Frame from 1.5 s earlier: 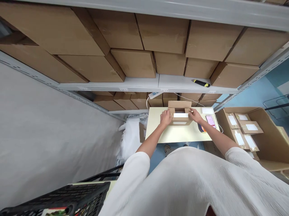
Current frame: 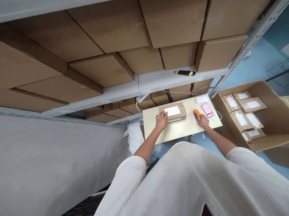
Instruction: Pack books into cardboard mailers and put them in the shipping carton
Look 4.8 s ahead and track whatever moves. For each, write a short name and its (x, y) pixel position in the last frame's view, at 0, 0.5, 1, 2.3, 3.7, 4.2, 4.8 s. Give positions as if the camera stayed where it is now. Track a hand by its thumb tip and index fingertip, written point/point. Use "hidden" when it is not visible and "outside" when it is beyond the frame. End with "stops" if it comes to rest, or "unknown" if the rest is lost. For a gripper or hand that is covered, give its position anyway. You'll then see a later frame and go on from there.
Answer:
orange and blue tape dispenser: (197, 115) (197, 114) (181, 103) (179, 106) (173, 108) (170, 108) (169, 108)
left hand: (168, 118)/(169, 112) (167, 118)/(168, 113) (167, 117)/(168, 112) (165, 114)/(166, 109) (156, 112)/(150, 108) (154, 115)/(149, 111) unknown
right hand: (197, 118)/(199, 117) (198, 118)/(198, 117) (187, 104)/(186, 104) (183, 111)/(183, 107) (180, 112)/(179, 108) (177, 112)/(176, 107) (176, 111)/(176, 107)

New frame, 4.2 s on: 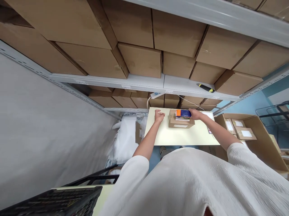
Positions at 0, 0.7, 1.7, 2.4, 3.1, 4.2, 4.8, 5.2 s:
orange and blue tape dispenser: (183, 113) (183, 113) (183, 114) (207, 117) (198, 119) (203, 121) (202, 126) (198, 101)
right hand: (187, 119)/(188, 114) (187, 118)/(188, 114) (189, 118)/(186, 114) (212, 121)/(210, 117) (203, 124)/(201, 119) (203, 123)/(205, 125) (204, 129)/(203, 129) (202, 108)/(200, 105)

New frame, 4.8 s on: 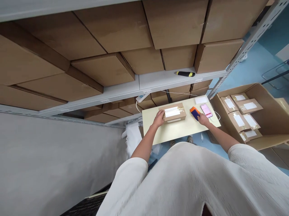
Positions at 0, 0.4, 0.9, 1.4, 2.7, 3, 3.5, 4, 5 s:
orange and blue tape dispenser: (196, 113) (180, 91) (161, 79) stops
white shipping label: hidden hidden hidden hidden (198, 98) (197, 99) (200, 98) (201, 98) (189, 96)
label backing paper: hidden hidden hidden hidden (198, 98) (197, 99) (200, 98) (205, 99) (209, 95)
right hand: (198, 116)/(198, 115) (186, 97)/(184, 93) (166, 81)/(164, 75) (188, 109)/(187, 105) (195, 102)/(197, 101) (197, 101)/(197, 101) (202, 97)/(201, 98) (210, 97)/(209, 98) (214, 97)/(212, 96)

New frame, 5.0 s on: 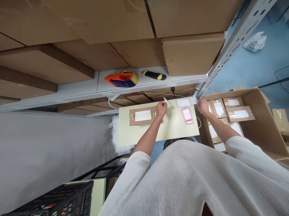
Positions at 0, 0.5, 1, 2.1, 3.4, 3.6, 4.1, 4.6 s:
small cardboard mailer box: (144, 116) (144, 116) (144, 116) (146, 118) (148, 118) (147, 118) (170, 122) (215, 143)
white shipping label: (166, 101) (162, 110) (143, 115) (143, 118) (144, 117) (144, 119) (169, 123) (216, 146)
left hand: (165, 104)/(166, 105) (154, 110)/(150, 103) (134, 116)/(134, 114) (135, 120)/(134, 114) (139, 124)/(136, 115) (140, 125)/(134, 116) (161, 128)/(159, 117) (205, 147)/(208, 134)
right hand: (198, 104)/(197, 101) (167, 112)/(167, 109) (145, 119)/(152, 118) (152, 118)/(152, 116) (147, 122)/(154, 112) (152, 123)/(158, 114) (175, 131)/(184, 122) (220, 157)/(234, 153)

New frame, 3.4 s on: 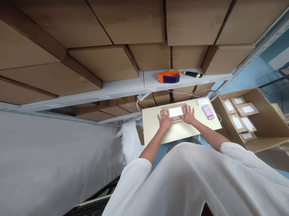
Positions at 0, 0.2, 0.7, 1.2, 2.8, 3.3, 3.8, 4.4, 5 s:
small cardboard mailer box: (176, 113) (176, 114) (201, 113) (245, 126) (261, 129) (265, 132) (265, 132) (273, 126) (267, 122)
white shipping label: (176, 112) (176, 113) (203, 112) (248, 127) (262, 128) (265, 132) (266, 131) (276, 127) (267, 121)
left hand: (173, 117)/(168, 110) (173, 118)/(167, 111) (197, 117)/(193, 108) (237, 128)/(237, 117) unknown
right hand: (179, 115)/(183, 107) (183, 116)/(187, 108) (208, 118)/(214, 110) (251, 135)/(260, 129) (264, 124)/(269, 122) (259, 124)/(269, 123) (263, 123)/(272, 123) (280, 122)/(281, 125) unknown

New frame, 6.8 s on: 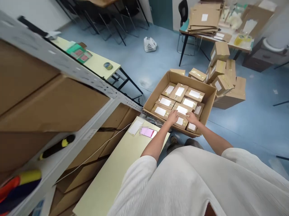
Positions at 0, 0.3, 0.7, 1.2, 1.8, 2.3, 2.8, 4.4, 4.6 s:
left hand: (178, 115)/(179, 110) (177, 119)/(177, 114) (176, 131)/(175, 124) (155, 167)/(152, 159) outside outside outside outside outside
right hand: (187, 117)/(185, 115) (186, 120)/(184, 118) (184, 125)/(181, 123) (160, 152)/(156, 150) outside outside outside outside outside

